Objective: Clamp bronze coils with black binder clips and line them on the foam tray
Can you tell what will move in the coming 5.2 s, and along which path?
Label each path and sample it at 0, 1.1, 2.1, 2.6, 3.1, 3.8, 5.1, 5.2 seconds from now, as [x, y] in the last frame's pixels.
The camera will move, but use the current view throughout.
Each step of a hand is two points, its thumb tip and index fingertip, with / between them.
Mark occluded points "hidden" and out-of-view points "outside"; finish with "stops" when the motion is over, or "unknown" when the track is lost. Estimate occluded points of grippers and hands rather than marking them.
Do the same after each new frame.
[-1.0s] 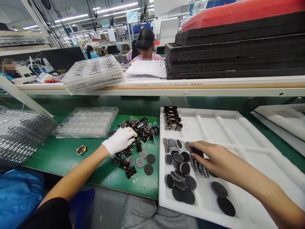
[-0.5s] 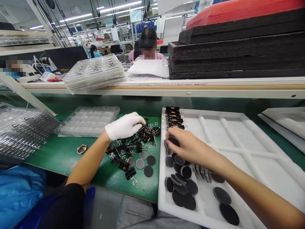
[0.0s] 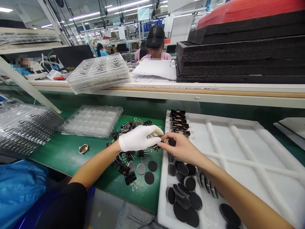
bronze ring coil: [84, 149] [82, 150] [144, 129] [163, 127] [159, 130] [163, 136] [163, 146] [163, 147]
dark round disc: [172, 142] hidden [170, 147] [178, 125] [168, 127] [167, 132] [166, 148] [166, 149]
left hand: [159, 138]/[162, 136] [89, 149]/[79, 142] [146, 129]/[157, 120] [162, 122]/[163, 122] [163, 123]/[168, 123] [165, 134]/[168, 126] [162, 142]/[140, 143] [160, 142]/[138, 140]
right hand: [157, 143]/[161, 145] [159, 152]/[159, 154] [167, 148]/[164, 142] [178, 123]/[176, 120] [174, 132]/[171, 131] [165, 136]/[166, 123] [163, 150]/[162, 146] [164, 150]/[162, 146]

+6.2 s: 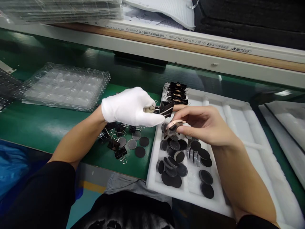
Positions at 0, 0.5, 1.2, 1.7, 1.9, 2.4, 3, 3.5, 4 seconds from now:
bronze ring coil: [174, 126] [188, 97] [188, 98] [155, 90] [140, 98] [123, 122] [161, 133] [168, 143] [161, 134]
dark round disc: [175, 128] [189, 97] [188, 99] [156, 90] [140, 98] [123, 123] [161, 134] [168, 143] [160, 134]
black binder clip: [166, 109] [174, 105] [175, 102] [145, 85] [131, 94] [119, 113] [157, 126] [164, 137] [154, 125]
black binder clip: hidden hidden hidden hidden [155, 112] [153, 108] [167, 108] [175, 117] [172, 116]
left hand: [159, 117]/[138, 115] [166, 114]/[145, 111] [168, 112]/[149, 114] [154, 88]/[139, 94] [141, 73]/[117, 87] [132, 100]/[115, 107] [168, 113]/[148, 120] [176, 125]/[154, 128] [166, 116]/[142, 124]
right hand: [172, 129]/[172, 123] [189, 96]/[186, 94] [187, 99]/[187, 92] [159, 116]/[160, 110] [152, 123]/[159, 122] [160, 110]/[160, 115] [181, 80]/[162, 104] [198, 81]/[173, 109] [179, 86]/[170, 108]

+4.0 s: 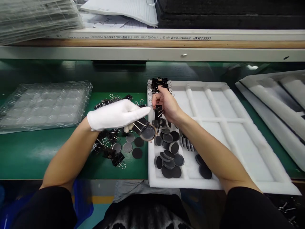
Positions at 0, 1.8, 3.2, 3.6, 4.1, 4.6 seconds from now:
bronze ring coil: [148, 133] [140, 135] [132, 136] [131, 103] [134, 107] [136, 108]
dark round disc: [148, 133] [140, 135] [132, 135] [131, 103] [134, 107] [136, 108]
black binder clip: [140, 125] [134, 125] [127, 127] [122, 100] [127, 103] [131, 104]
black binder clip: [159, 112] [192, 116] [143, 118] [146, 108] [144, 110] [145, 111]
left hand: [150, 114]/[128, 128] [145, 108]/[135, 122] [139, 113]/[119, 119] [125, 86]/[115, 102] [130, 88]/[116, 101] [132, 88]/[126, 104]
right hand: [157, 82]/[155, 105] [207, 77]/[191, 106] [146, 126]/[154, 124] [146, 115]/[151, 118] [145, 116]/[150, 120] [143, 117]/[151, 121]

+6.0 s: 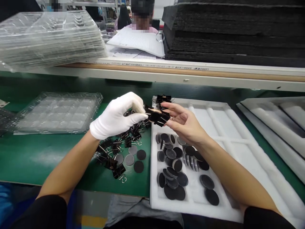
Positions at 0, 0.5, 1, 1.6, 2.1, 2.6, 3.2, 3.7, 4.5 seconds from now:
bronze ring coil: [155, 113] [158, 118] [168, 123] [165, 122] [165, 123] [165, 123] [165, 123] [165, 123] hidden
dark round disc: [154, 117] [158, 122] [168, 126] [165, 125] hidden hidden hidden hidden hidden
black binder clip: [149, 113] [152, 118] [163, 124] [161, 123] [160, 124] [160, 124] [160, 124] [160, 124] hidden
black binder clip: [162, 119] [165, 121] [174, 124] [171, 122] [170, 124] [170, 124] [170, 124] [170, 124] hidden
bronze ring coil: hidden hidden hidden [48, 145] [48, 145] [48, 145] [62, 156] [65, 158] [155, 121]
left hand: [148, 115]/[140, 115] [156, 122]/[149, 120] [147, 114]/[147, 106] [146, 118]/[145, 110] [85, 108]/[87, 101] [60, 144]/[36, 137] [70, 152]/[64, 143] [74, 149]/[68, 145] [151, 117]/[156, 112]
right hand: [163, 123]/[161, 106] [163, 125]/[160, 111] [175, 126]/[171, 120] [173, 125]/[169, 120] [173, 130]/[168, 121] [169, 130]/[166, 120] unknown

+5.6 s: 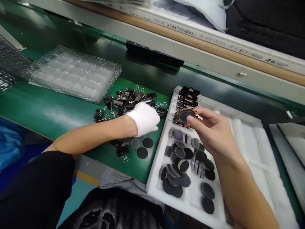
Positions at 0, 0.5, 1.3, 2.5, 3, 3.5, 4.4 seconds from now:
bronze ring coil: [185, 116] [184, 124] [193, 127] [207, 109] [201, 111] [152, 93] hidden
dark round disc: [186, 116] [184, 125] [192, 128] [205, 110] [198, 112] [154, 96] hidden
black binder clip: hidden [165, 114] [183, 118] [193, 108] [184, 106] [146, 82] hidden
left hand: [157, 128]/[146, 124] [170, 107]/[149, 112] [183, 127]/[153, 119] [183, 113]/[162, 117] [190, 114]/[170, 115] [168, 30]/[147, 86] [184, 130]/[167, 125]
right hand: [186, 116]/[186, 113] [183, 124]/[179, 123] [186, 132]/[186, 126] [203, 109]/[200, 106] [197, 115]/[199, 108] [148, 115]/[153, 118] [243, 90]/[190, 111]

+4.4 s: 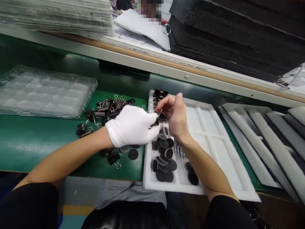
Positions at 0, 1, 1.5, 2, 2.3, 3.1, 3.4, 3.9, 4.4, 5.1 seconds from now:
bronze ring coil: hidden [165, 117] [165, 113] [161, 112] [161, 111] [162, 109] [160, 98] [159, 97] [161, 99] [159, 107]
dark round disc: hidden [165, 118] [165, 116] [162, 116] [161, 114] [161, 112] [160, 99] [158, 97] [160, 100] [158, 110]
black binder clip: hidden [157, 112] [158, 115] [158, 117] [159, 115] [158, 108] [154, 97] [152, 96] [154, 100] [152, 107]
black binder clip: [162, 118] [168, 117] [166, 115] [163, 113] [162, 112] [163, 112] [166, 100] [165, 99] [167, 100] [166, 110]
left hand: [159, 124]/[147, 124] [161, 111]/[156, 112] [163, 115]/[155, 112] [164, 118]/[157, 110] [165, 117]/[158, 110] [165, 110]/[156, 104] [156, 88]/[147, 92] [155, 95]/[150, 95] [152, 113]/[156, 93] [157, 107]/[145, 113]
right hand: [182, 89]/[160, 108] [173, 94]/[167, 113] unknown

